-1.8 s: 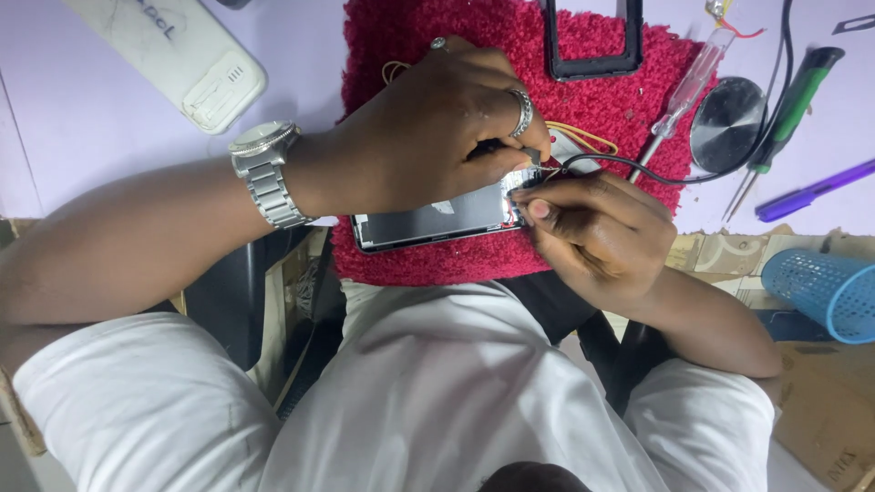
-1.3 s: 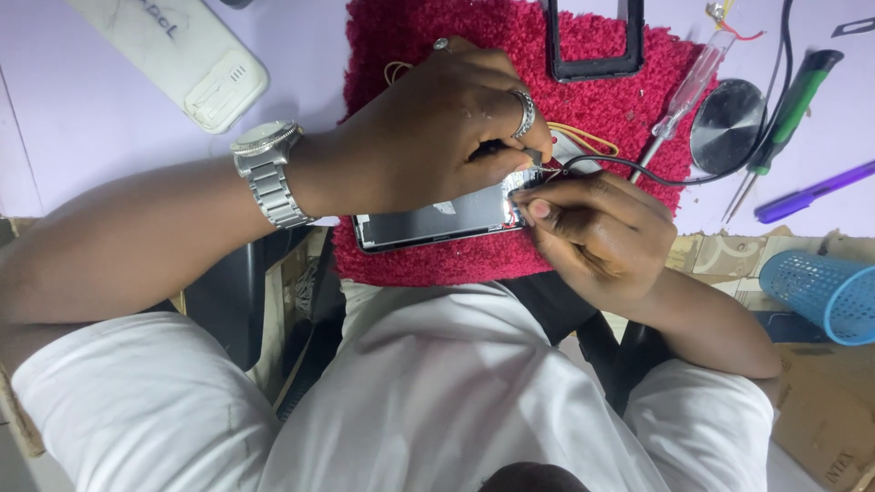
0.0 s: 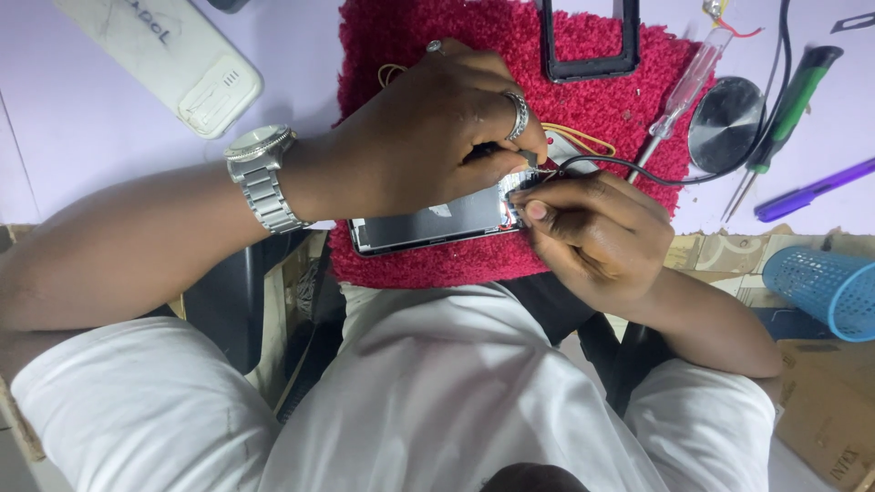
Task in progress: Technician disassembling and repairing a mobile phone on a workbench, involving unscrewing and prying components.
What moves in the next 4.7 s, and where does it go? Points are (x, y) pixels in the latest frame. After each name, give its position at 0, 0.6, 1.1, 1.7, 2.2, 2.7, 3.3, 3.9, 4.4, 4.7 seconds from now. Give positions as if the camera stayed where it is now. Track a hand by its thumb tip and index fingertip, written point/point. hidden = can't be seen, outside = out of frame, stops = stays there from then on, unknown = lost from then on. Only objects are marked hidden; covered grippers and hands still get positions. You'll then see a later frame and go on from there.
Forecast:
left hand: (524, 165)/(537, 153) (524, 162)/(535, 155) (522, 165)/(535, 155) (524, 165)/(535, 153) (521, 167)/(534, 155) (523, 164)/(536, 151) (522, 166)/(536, 151) (522, 165)/(538, 153) (524, 164)/(537, 151) (538, 180)/(550, 155)
right hand: (528, 211)/(549, 232) (527, 209)/(555, 234) (528, 210)/(562, 240) (530, 212)/(550, 233) (528, 209)/(555, 236) (528, 213)/(556, 238) (525, 211)/(558, 240) (527, 209)/(555, 240) (525, 210)/(555, 241) (590, 200)/(624, 216)

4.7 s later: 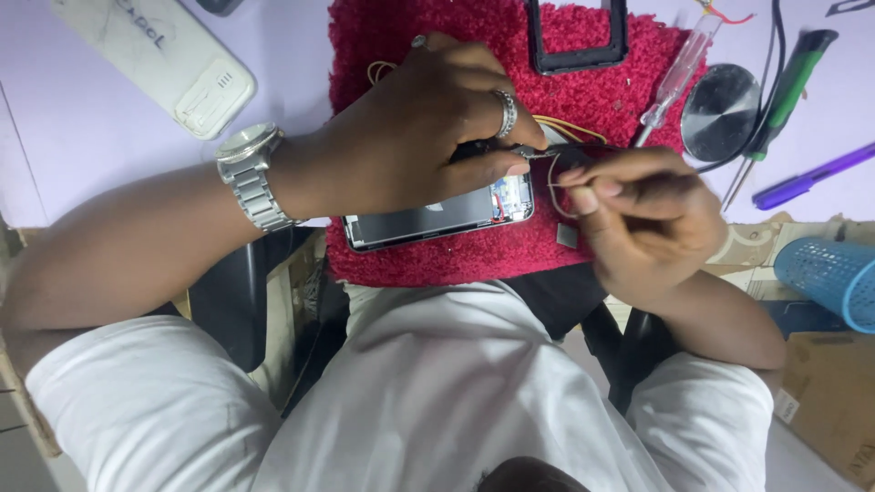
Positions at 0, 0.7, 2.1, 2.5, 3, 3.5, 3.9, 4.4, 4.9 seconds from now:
opened black power bank: (437, 212) (490, 197) (442, 187) (453, 226) (462, 172) (480, 171) stops
black cable with blade and wire probe: (555, 157) (642, 98) (619, 104) (617, 107) (615, 110) (619, 108) (610, 117) (610, 125) (610, 125)
left hand: (526, 171)/(538, 146) (493, 270)/(514, 107) (362, 109)/(507, 134) (473, 254)/(439, 56) (472, 114)/(419, 32) (492, 190)/(460, 109) (485, 188)/(454, 115) (485, 192)/(451, 123) (484, 196)/(452, 126)
right hand: (579, 190)/(613, 205) (718, 96)/(763, 121) (657, 108)/(704, 128) (649, 111)/(690, 131) (576, 153)/(600, 146) (543, 166)/(571, 106) (533, 188)/(540, 134) (539, 194)/(548, 136) (534, 195)/(546, 141)

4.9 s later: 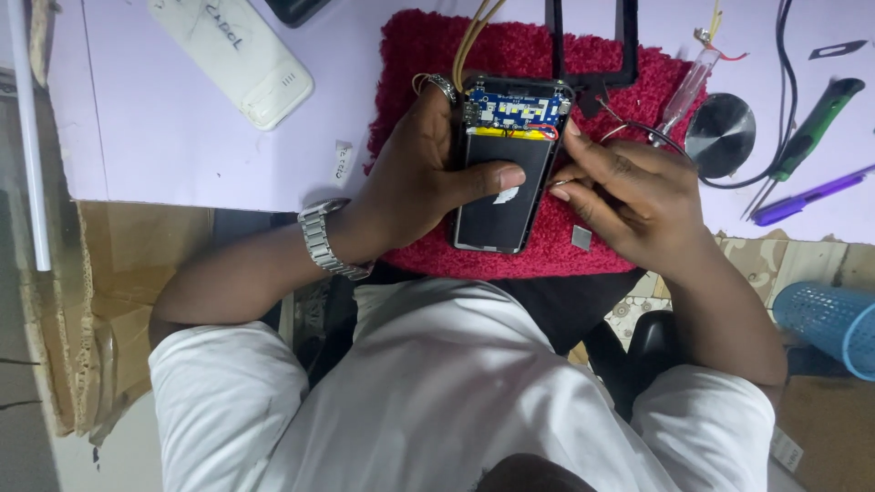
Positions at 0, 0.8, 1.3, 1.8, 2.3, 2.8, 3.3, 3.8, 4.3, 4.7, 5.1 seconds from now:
opened black power bank: (509, 160) (515, 174) (512, 169) (520, 165) (492, 153) (411, 174) (385, 184) (372, 173) (385, 173) (385, 182) (384, 181)
black cable with blade and wire probe: (626, 124) (630, 122) (630, 131) (606, 139) (618, 134) (620, 138) (617, 136) (621, 137) (576, 184) stops
left hand: (514, 178)/(486, 121) (523, 199)/(505, 112) (521, 182)/(518, 84) (528, 167)/(517, 43) (481, 128)/(476, 68) (385, 85)/(482, 121) (340, 68)/(475, 136) (364, 73)/(488, 120) (347, 73)/(480, 119) (347, 71)/(488, 148) (350, 65)/(481, 152)
right hand: (554, 191)/(570, 135) (573, 185)/(583, 146) (561, 203)/(567, 143) (572, 195)/(585, 136) (577, 192)/(594, 138) (567, 203)/(569, 168) (566, 205)/(567, 171) (564, 205)/(568, 177) (476, 268)/(456, 277) (483, 241)/(408, 266) (483, 251)/(413, 262)

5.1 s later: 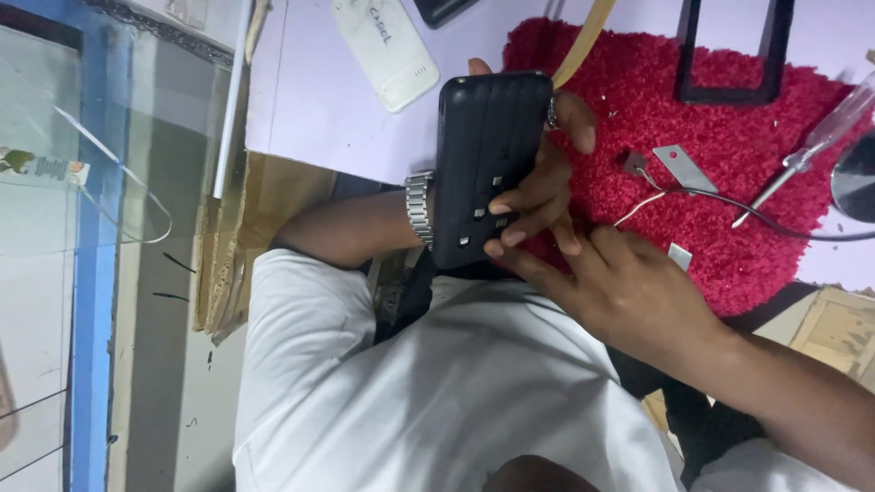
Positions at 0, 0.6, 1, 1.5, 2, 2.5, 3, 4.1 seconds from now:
opened black power bank: (488, 167) (489, 162) (488, 163) (489, 151) (464, 154) (461, 155) (484, 139) (614, 156)
black cable with blade and wire probe: (667, 191) (667, 191) (667, 191) (667, 191) (667, 191) (667, 191) (667, 191) (720, 171)
left hand: (480, 61)/(584, 146) (485, 71)/(578, 149) (477, 61)/(572, 132) (492, 62)/(578, 117) (466, 61)/(555, 114) (479, 102)/(538, 119) (477, 84)/(558, 90) (590, 189)/(598, 82)
right hand: (569, 254)/(497, 248) (575, 259)/(514, 249) (548, 257)/(491, 251) (538, 252)/(503, 234) (568, 241)/(533, 231) (554, 254)/(516, 237) (563, 242)/(526, 212) (689, 205)/(707, 198)

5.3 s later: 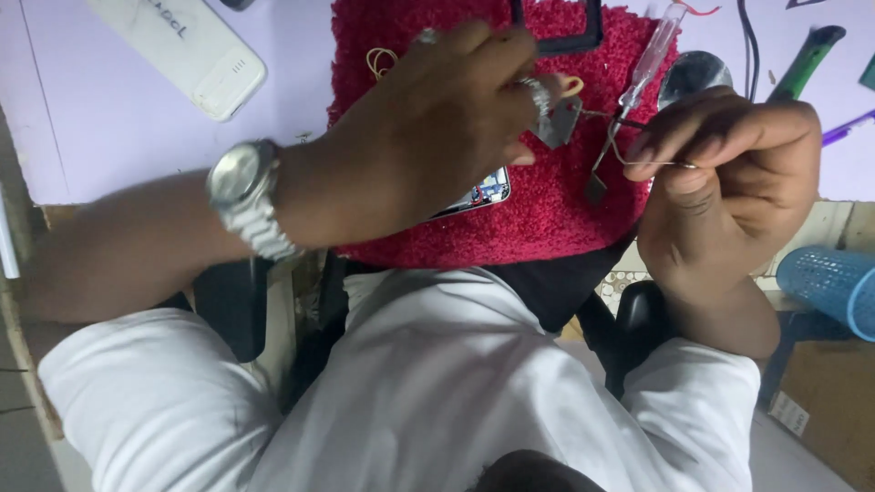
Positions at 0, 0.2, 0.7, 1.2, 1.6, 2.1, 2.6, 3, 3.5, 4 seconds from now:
opened black power bank: (458, 191) (416, 182) stops
black cable with blade and wire probe: (612, 119) (612, 120) (665, 63) (595, 100) (575, 109) (574, 106) (570, 102) (567, 100) (567, 98) (560, 96)
left hand: (525, 146)/(547, 104) (581, 143)/(593, 122) (634, 58)/(617, 69) (549, 75)/(575, 74) (549, 96)/(566, 64) (543, 95)/(568, 58) (539, 77)/(561, 50) (540, 72)/(561, 49) (538, 73)/(562, 42) (524, 73)/(573, 42)
right hand: (677, 162)/(715, 151) (681, 165)/(709, 150) (734, 134)/(806, 102) (654, 85)/(662, 90) (608, 84)/(625, 81) (619, 67)/(632, 70) (596, 79)/(606, 83) (595, 81)/(602, 83) (601, 78)/(609, 80) (619, 81)/(630, 82)

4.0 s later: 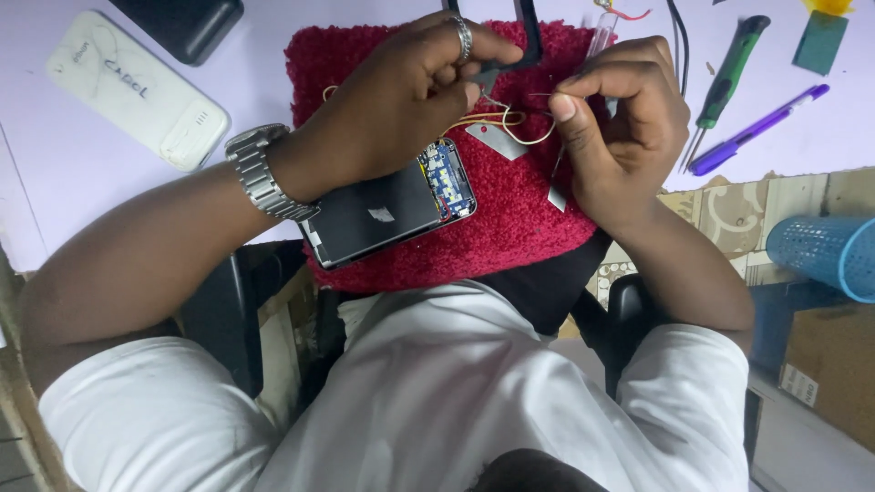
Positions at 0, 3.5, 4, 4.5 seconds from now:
black cable with blade and wire probe: (507, 109) (428, 71) outside (522, 62)
left hand: (474, 90)/(516, 57) (426, 42)/(419, 31) outside (530, 62)/(563, 10)

